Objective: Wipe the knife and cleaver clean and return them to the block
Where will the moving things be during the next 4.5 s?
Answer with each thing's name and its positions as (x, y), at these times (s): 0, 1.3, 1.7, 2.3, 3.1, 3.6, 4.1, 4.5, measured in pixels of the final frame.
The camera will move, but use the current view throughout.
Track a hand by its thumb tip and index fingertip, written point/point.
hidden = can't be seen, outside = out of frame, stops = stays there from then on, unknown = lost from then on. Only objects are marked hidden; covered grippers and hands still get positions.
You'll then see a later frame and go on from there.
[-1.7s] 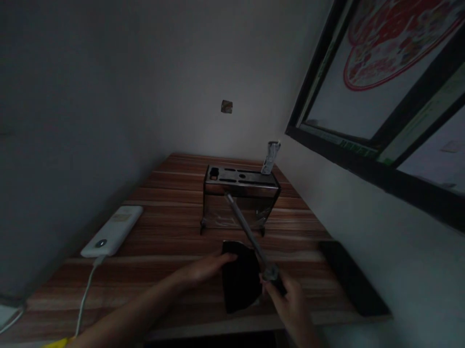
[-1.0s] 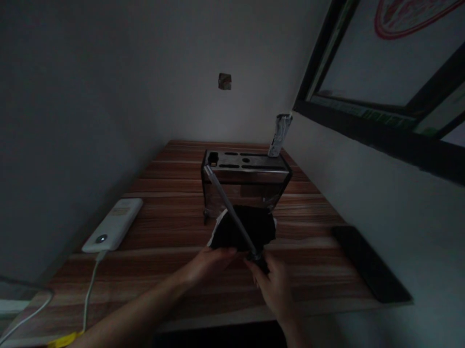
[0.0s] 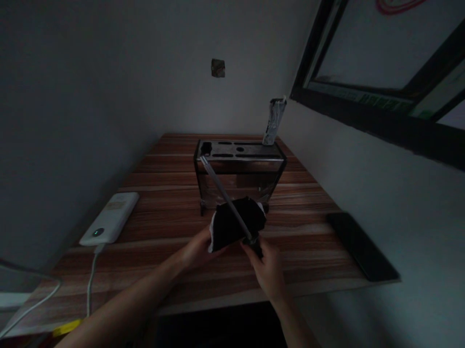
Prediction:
honing steel with black handle: (232, 206) (225, 209) (239, 203) (233, 205) (224, 206) (223, 207) stops

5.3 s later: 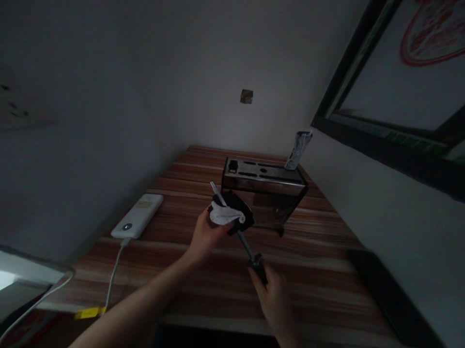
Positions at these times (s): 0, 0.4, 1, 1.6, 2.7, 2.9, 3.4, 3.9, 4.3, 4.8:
honing steel with black handle: (240, 235) (233, 234) (232, 234) (233, 236) (243, 239) (245, 234) (243, 226) (241, 225) (241, 224) (242, 231)
black and white cloth: (231, 212) (207, 193) (203, 188) (202, 187) (234, 215) (242, 224) (252, 237) (250, 237) (247, 232) (236, 219)
left hand: (234, 220)/(228, 209) (210, 199)/(205, 192) (205, 192)/(204, 192) (202, 191)/(203, 190) (238, 227)/(237, 218) (247, 237)/(245, 229) (257, 256)/(253, 236) (258, 255)/(251, 237) (254, 247)/(248, 232) (244, 230)/(241, 221)

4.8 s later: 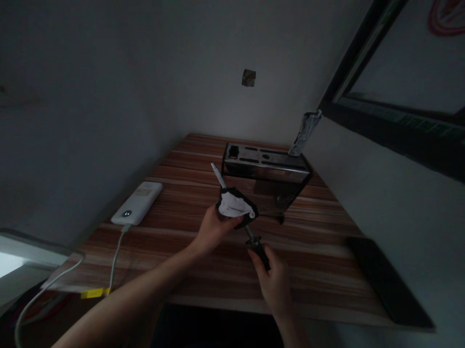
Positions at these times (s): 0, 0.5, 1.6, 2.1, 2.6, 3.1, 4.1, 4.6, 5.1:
honing steel with black handle: (242, 218) (240, 225) (235, 225) (238, 220) (243, 218) (241, 213) (241, 216) (237, 219) (233, 221)
black and white cloth: (237, 206) (217, 187) (198, 177) (220, 191) (240, 211) (250, 224) (241, 213) (223, 194) (200, 180)
left hand: (245, 217)/(242, 208) (223, 194)/(219, 185) (204, 178)/(204, 176) (225, 198)/(222, 189) (248, 223)/(244, 213) (258, 240)/(251, 223) (249, 227)/(242, 211) (230, 203)/(226, 193) (205, 183)/(201, 176)

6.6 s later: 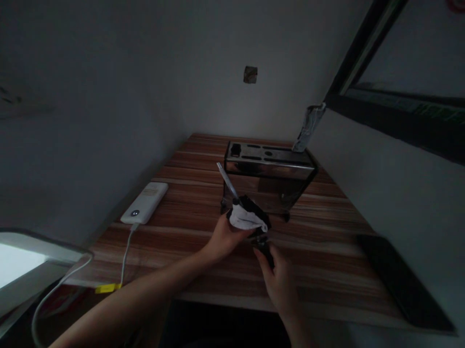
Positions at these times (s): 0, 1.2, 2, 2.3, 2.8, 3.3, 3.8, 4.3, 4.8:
honing steel with black handle: (245, 213) (247, 213) (245, 219) (244, 223) (238, 224) (244, 220) (248, 220) (247, 213) (246, 212)
black and white cloth: (249, 216) (253, 222) (228, 194) (215, 184) (197, 176) (222, 190) (236, 202) (253, 220) (254, 222)
left hand: (256, 228)/(252, 217) (261, 238)/(254, 218) (236, 202)/(234, 193) (220, 190)/(218, 181) (201, 177)/(199, 172) (227, 196)/(225, 188) (241, 210)/(240, 202) (259, 237)/(254, 222) (263, 240)/(258, 223)

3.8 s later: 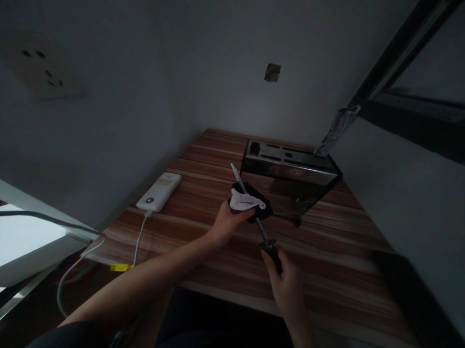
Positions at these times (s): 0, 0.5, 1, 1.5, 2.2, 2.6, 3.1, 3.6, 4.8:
honing steel with black handle: (258, 220) (258, 213) (257, 212) (256, 211) (257, 217) (251, 218) (246, 220) (249, 222) (259, 218)
black and white cloth: (250, 201) (265, 221) (266, 223) (264, 222) (249, 197) (232, 179) (213, 170) (217, 170) (257, 209)
left hand: (255, 209)/(253, 201) (271, 238)/(266, 222) (275, 242)/(269, 224) (272, 239)/(268, 221) (257, 209)/(253, 197) (238, 188)/(234, 179) (217, 171)/(215, 165) (221, 172)/(220, 167) (264, 223)/(260, 211)

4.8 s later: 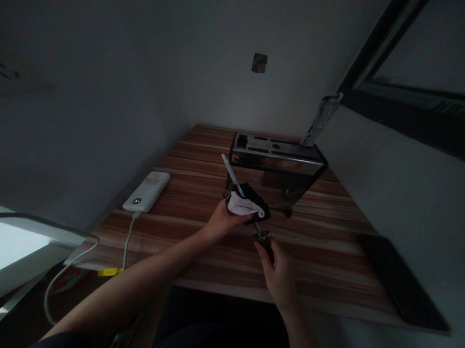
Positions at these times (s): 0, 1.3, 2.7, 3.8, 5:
honing steel with black handle: (251, 212) (249, 205) (239, 214) (245, 211) (249, 205)
black and white cloth: (248, 203) (255, 214) (202, 166) (226, 182) (257, 215)
left hand: (254, 216)/(250, 204) (260, 231)/(256, 215) (207, 168)/(205, 165) (233, 190)/(228, 180) (263, 234)/(257, 215)

